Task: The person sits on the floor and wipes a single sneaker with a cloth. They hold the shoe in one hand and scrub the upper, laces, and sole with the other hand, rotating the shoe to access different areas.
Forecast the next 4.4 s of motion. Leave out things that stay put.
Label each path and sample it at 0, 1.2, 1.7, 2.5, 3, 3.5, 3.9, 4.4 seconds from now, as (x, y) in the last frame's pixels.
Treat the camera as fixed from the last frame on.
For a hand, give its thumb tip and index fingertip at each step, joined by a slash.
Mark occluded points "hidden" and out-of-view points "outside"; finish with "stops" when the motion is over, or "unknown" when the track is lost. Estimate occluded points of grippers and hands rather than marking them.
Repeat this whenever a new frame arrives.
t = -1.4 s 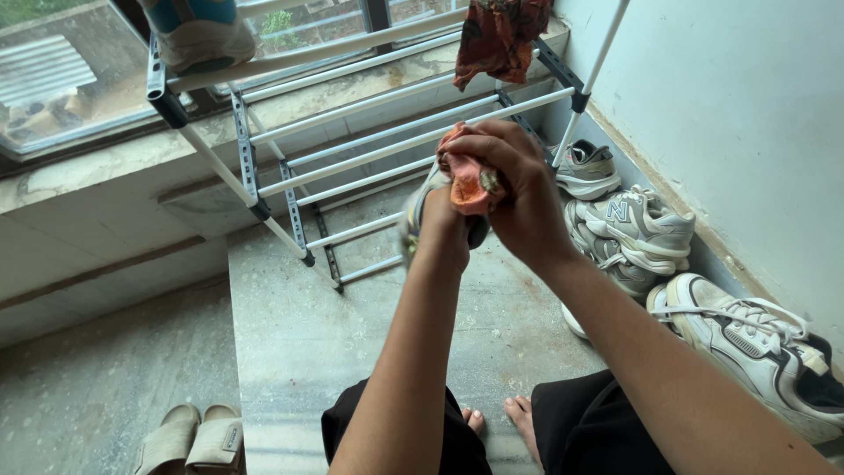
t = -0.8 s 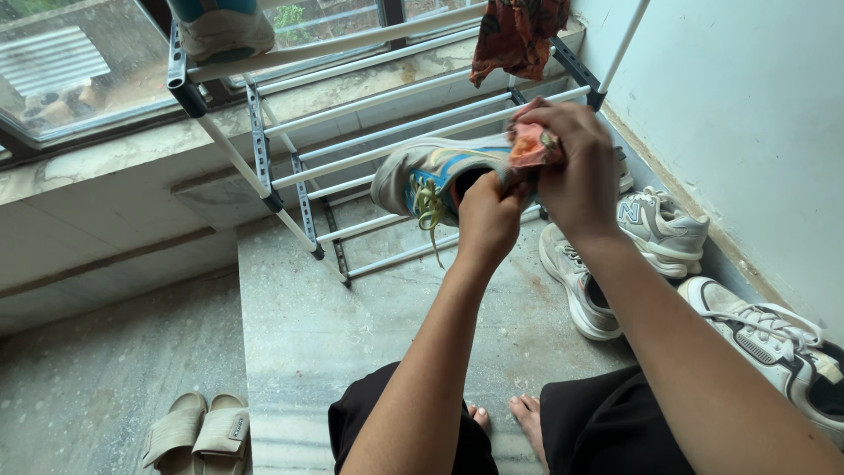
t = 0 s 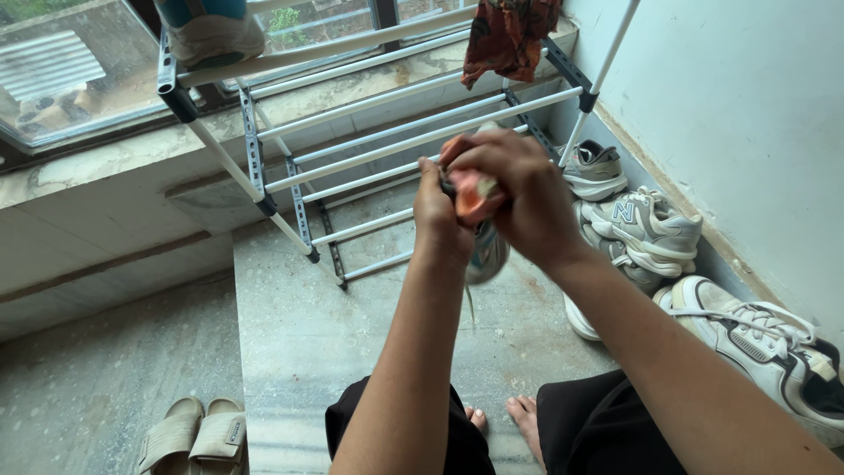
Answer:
grey and blue sneaker with yellow-green laces: (483, 231) (478, 176) (478, 146) (424, 171) (456, 146) (444, 145) (460, 129) (491, 183)
crumpled orange cloth: (471, 182) (540, 131) (498, 190) (483, 221) (429, 179) (541, 145) (574, 129) (595, 119)
left hand: (421, 165)/(464, 158) (390, 154)/(480, 155) (386, 156)/(464, 152) (374, 155)/(390, 151) (386, 162)/(424, 139) (372, 165)/(388, 154) (379, 134)/(422, 127) (459, 155)/(479, 169)
right hand: (465, 179)/(463, 157) (525, 122)/(524, 102) (493, 173)/(479, 167) (489, 233)/(473, 210) (436, 201)/(425, 171) (529, 165)/(549, 129) (548, 145)/(572, 119) (565, 134)/(595, 105)

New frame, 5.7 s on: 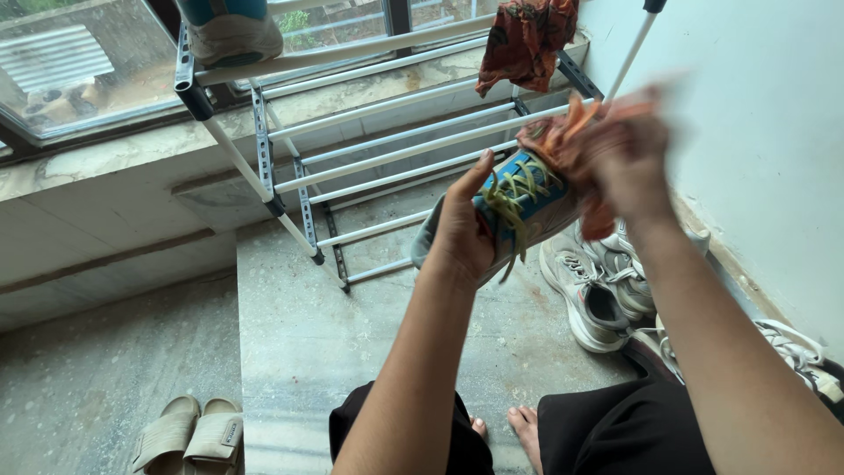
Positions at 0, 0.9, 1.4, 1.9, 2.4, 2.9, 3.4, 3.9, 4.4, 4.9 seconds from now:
grey and blue sneaker with yellow-green laces: (514, 198) (496, 186) (488, 175) (502, 193) (497, 175) (490, 177) (486, 204) (472, 198) (477, 194) (508, 190)
crumpled orange cloth: (587, 145) (583, 163) (514, 194) (551, 143) (522, 171) (511, 173) (527, 154) (536, 160) (521, 166) (607, 126)
left hand: (487, 156)/(522, 170) (459, 150)/(480, 168) (454, 152)/(501, 162) (464, 157)/(509, 177) (443, 155)/(488, 163) (441, 158)/(492, 160) (439, 166)/(475, 185) (411, 179)/(440, 184) (425, 184)/(455, 176) (444, 180)/(488, 174)
right hand: (590, 117)/(594, 108) (587, 169)/(579, 150) (537, 206)/(502, 157) (553, 154)/(530, 148) (536, 177)/(518, 165) (517, 184)/(490, 163) (526, 170)/(507, 144) (542, 186)/(526, 157) (508, 179)/(507, 157) (562, 158)/(581, 122)

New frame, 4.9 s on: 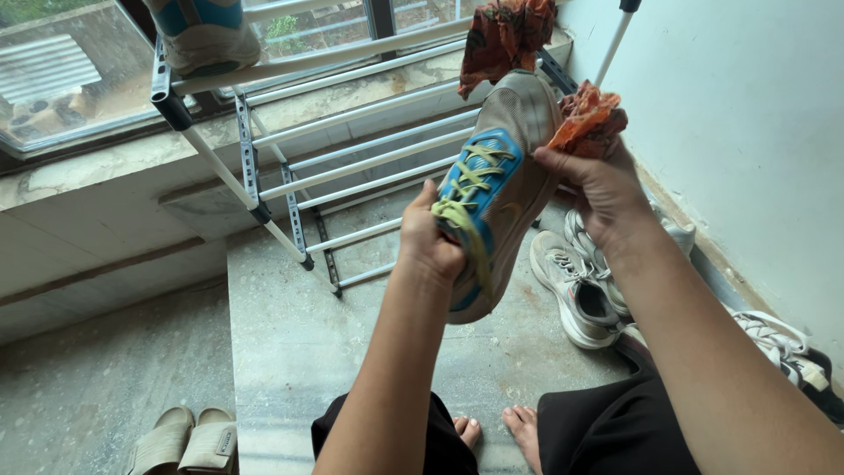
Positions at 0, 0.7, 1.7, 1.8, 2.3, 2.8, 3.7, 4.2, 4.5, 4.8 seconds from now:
grey and blue sneaker with yellow-green laces: (491, 191) (470, 197) (448, 182) (431, 166) (476, 184) (473, 196) (492, 200) (467, 207) (486, 189) (487, 195)
crumpled orange cloth: (585, 124) (507, 177) (480, 220) (463, 264) (500, 179) (510, 183) (589, 155) (520, 177) (552, 142) (570, 141)
left hand: (426, 182)/(469, 175) (437, 165)/(466, 166) (402, 172)/(437, 166) (369, 178)/(417, 169) (432, 171)/(457, 176) (479, 184)/(477, 215) (512, 213)/(503, 215) (471, 204)/(483, 200) (484, 213)/(484, 188) (494, 218)/(490, 213)
right hand: (542, 158)/(561, 121) (495, 209)/(507, 169) (465, 245)/(465, 219) (453, 307)/(453, 273) (485, 195)/(502, 176) (508, 212)/(496, 177) (576, 153)/(584, 157) (518, 198)/(502, 153) (564, 170)/(543, 115) (581, 146)/(561, 116)

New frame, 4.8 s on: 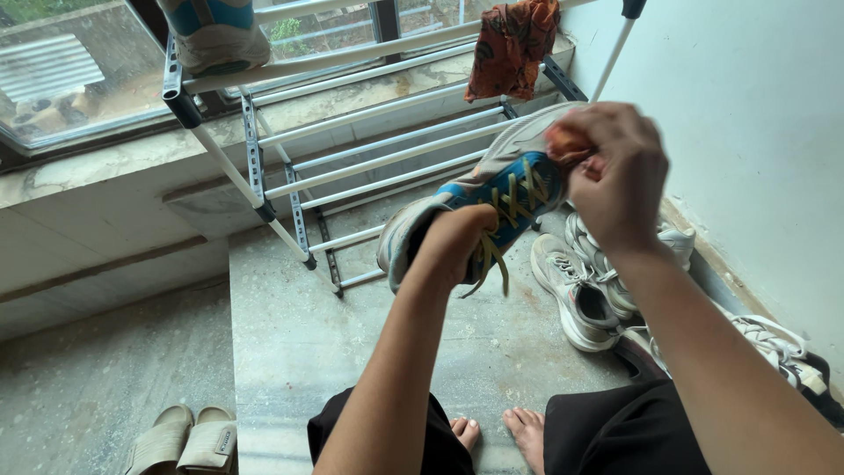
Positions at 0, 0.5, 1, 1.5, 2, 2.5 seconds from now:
grey and blue sneaker with yellow-green laces: (488, 198) (472, 152) (481, 186) (471, 218) (472, 204) (456, 210)
crumpled orange cloth: (570, 145) (580, 176) (556, 146) (543, 154) (599, 141) (541, 153)
left hand: (495, 220)/(490, 215) (459, 191)/(448, 154) (477, 208)/(475, 198) (513, 235)/(521, 212) (508, 222)/(508, 218) (491, 208)/(500, 189)
right hand: (581, 150)/(562, 120) (582, 172)/(571, 168) (559, 169)/(539, 149) (555, 164)/(536, 138) (607, 159)/(599, 123) (554, 181)/(530, 140)

